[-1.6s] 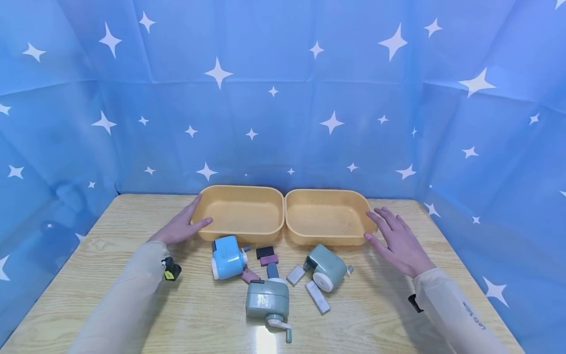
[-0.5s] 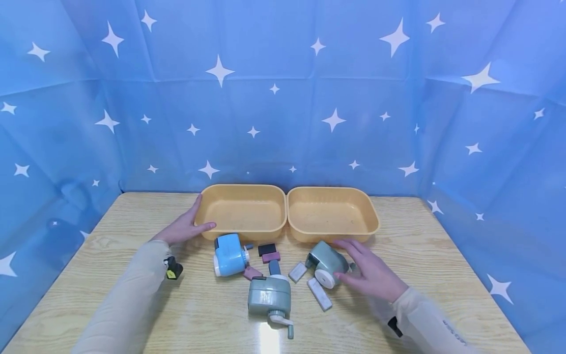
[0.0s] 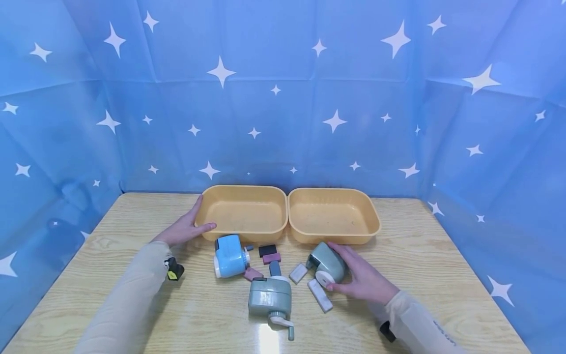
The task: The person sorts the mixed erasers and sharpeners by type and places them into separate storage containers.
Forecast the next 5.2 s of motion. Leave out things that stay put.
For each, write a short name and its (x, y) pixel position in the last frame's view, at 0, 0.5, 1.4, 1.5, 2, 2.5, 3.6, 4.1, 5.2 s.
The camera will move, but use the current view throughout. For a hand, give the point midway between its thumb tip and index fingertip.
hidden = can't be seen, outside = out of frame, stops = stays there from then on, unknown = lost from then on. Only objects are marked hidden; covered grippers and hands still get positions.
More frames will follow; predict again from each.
gray-green crank pencil sharpener: (327, 264) (327, 263) (330, 259) (329, 258) (327, 245) (324, 233) (320, 211) (313, 209) (306, 216)
right hand: (335, 263) (333, 263) (336, 258) (336, 257) (333, 245) (332, 233) (326, 210) (318, 210) (313, 219)

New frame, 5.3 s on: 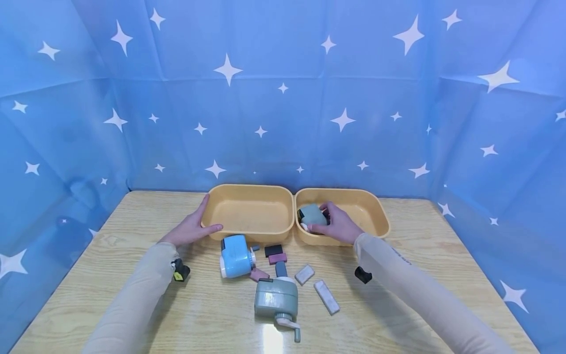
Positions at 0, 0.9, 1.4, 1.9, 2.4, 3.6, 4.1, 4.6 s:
right hand: (320, 219) (323, 215) (320, 226) (316, 239) (307, 252) (286, 288) (282, 296) (281, 295)

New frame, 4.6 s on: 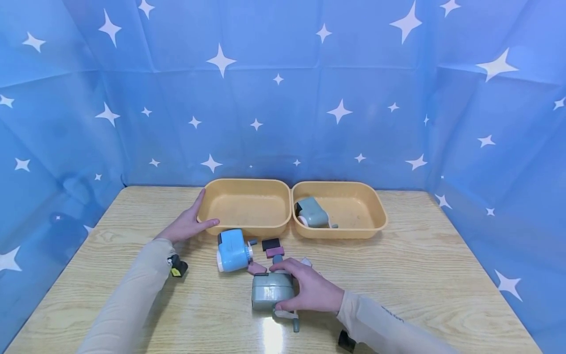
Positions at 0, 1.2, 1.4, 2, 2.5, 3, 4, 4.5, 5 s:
gray-green crank pencil sharpener: (272, 292) (273, 287) (275, 284) (284, 274) (294, 265) (302, 253) (322, 233) (327, 223) (330, 211)
right hand: (279, 289) (279, 283) (281, 279) (289, 269) (302, 258) (310, 248) (331, 231) (335, 221) (338, 207)

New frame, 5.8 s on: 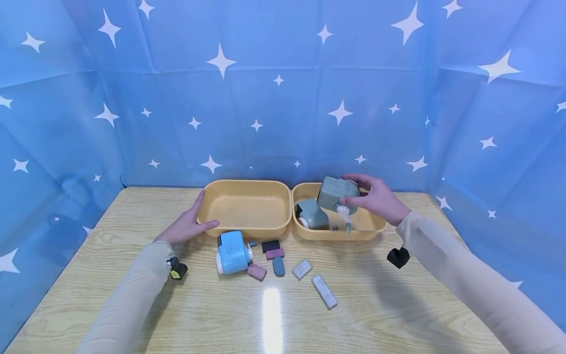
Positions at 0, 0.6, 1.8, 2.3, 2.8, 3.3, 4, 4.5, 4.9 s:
gray-green crank pencil sharpener: (339, 195) (335, 188) (326, 191) (329, 195) (332, 201) stops
right hand: (349, 188) (343, 182) (336, 189) (340, 195) (338, 195) (336, 193) (331, 198) (322, 208) (312, 218)

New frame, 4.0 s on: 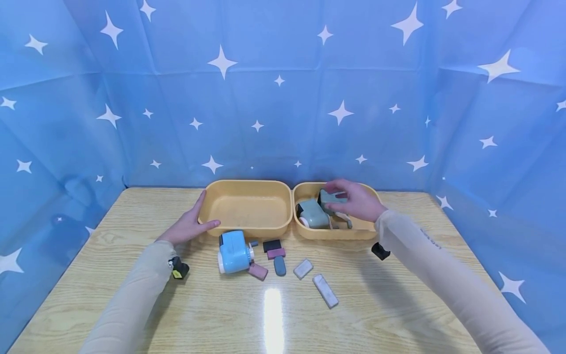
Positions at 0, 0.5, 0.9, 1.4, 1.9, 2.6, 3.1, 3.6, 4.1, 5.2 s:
right hand: (332, 198) (323, 208) (312, 218) (297, 238) (279, 250) (255, 255) (247, 253) (244, 249) (242, 250) (242, 254)

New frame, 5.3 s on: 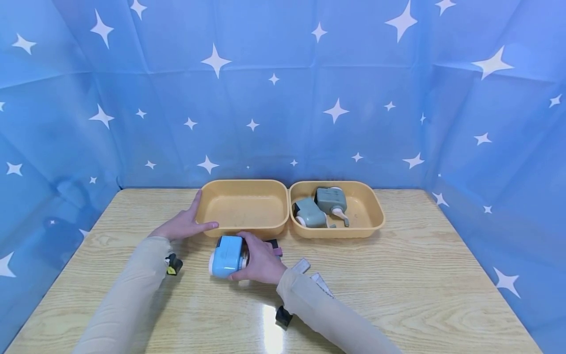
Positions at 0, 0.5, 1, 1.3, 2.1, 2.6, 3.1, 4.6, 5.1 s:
blue crank pencil sharpener: (227, 256) (226, 257) (229, 256) (233, 253) (257, 241) (281, 232) (307, 226) (341, 210) (350, 208)
right hand: (239, 255) (238, 256) (241, 253) (245, 251) (270, 239) (294, 230) (320, 225) (354, 208) (362, 204)

